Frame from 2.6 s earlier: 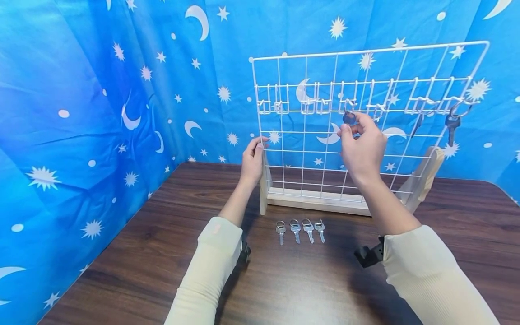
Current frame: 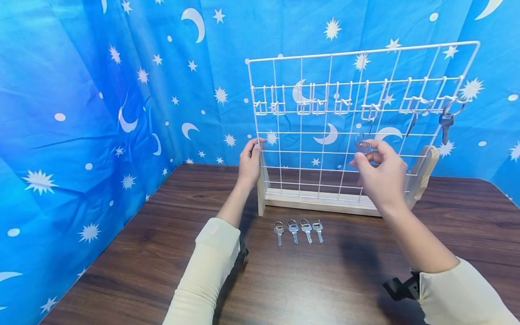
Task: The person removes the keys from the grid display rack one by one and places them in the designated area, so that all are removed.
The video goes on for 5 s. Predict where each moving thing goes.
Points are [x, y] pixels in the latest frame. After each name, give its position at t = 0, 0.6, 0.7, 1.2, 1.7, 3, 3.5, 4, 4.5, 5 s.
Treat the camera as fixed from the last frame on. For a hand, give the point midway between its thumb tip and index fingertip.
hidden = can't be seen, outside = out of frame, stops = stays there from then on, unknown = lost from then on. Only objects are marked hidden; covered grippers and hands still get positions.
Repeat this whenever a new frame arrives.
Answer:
silver key with ring: [364, 148] [354, 176] [352, 179] [344, 195] [333, 214] [328, 226] stops
right hand: [361, 148] [354, 176] [352, 180] [345, 197] [333, 218] [332, 228] [332, 227] [331, 227] [346, 188] [375, 144]

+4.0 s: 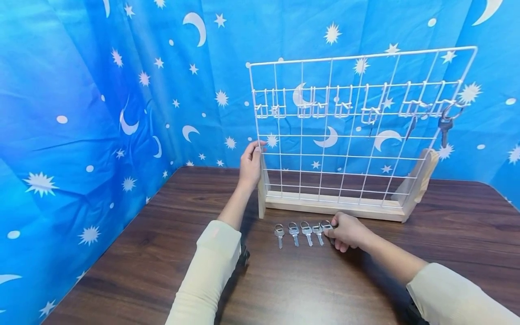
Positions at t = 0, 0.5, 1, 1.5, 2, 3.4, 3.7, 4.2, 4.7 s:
silver key with ring: [371, 131] [371, 131] [371, 131] [371, 131] [375, 125] [387, 133] [385, 142] [372, 164] [360, 183]
right hand: [332, 230] [346, 190] [375, 147] [374, 124] [377, 124] [386, 130] [382, 143] [370, 164] [359, 184]

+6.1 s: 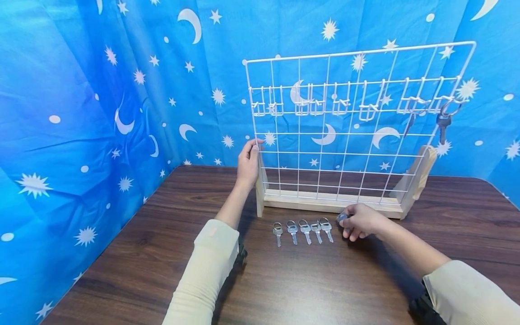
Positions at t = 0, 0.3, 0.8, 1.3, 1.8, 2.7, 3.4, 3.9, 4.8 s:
silver key with ring: [343, 219] [342, 222] [341, 228] stops
silver key with ring: [410, 123] [410, 123] [410, 123] [410, 123] [410, 123] [410, 123] [417, 120] [424, 125] [420, 140]
right hand: [343, 223] [343, 226] [345, 233] [345, 232] [362, 220] [415, 123] [414, 118] [424, 123] [420, 140]

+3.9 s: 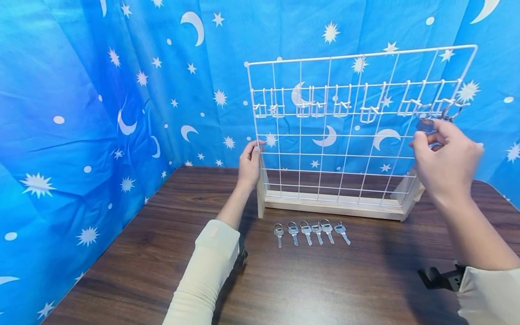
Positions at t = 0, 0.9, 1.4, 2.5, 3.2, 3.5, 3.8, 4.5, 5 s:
silver key with ring: [425, 127] [421, 143] [404, 165] [370, 205] [359, 225] [358, 229] stops
right hand: [425, 125] [420, 142] [403, 164] [369, 209] [360, 229] [359, 232] [358, 232] [359, 232] [368, 219]

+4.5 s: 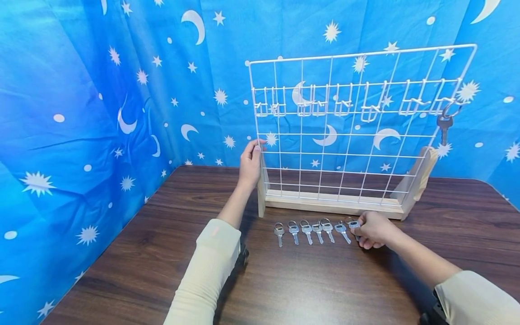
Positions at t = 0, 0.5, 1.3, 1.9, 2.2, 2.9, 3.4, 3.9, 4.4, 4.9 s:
silver key with large ring: [444, 123] [444, 123] [444, 123] [442, 122] [450, 121] [459, 115] [459, 121] [439, 143] [421, 162] [396, 179]
right hand: [359, 231] [368, 218] [451, 140] [449, 121] [455, 120] [464, 115] [463, 121] [443, 142] [420, 164] [400, 179]

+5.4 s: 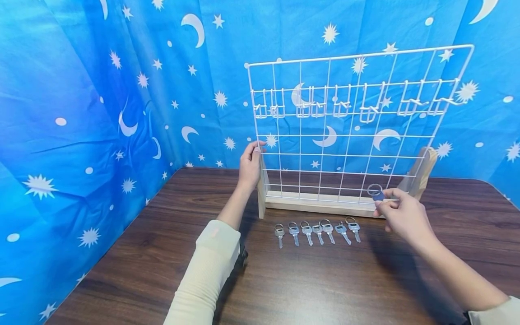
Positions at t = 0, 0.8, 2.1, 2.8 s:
silver key with large ring: [378, 196] [369, 223] [370, 227] [369, 229]
right hand: [382, 195] [375, 225] [377, 235] [377, 238]

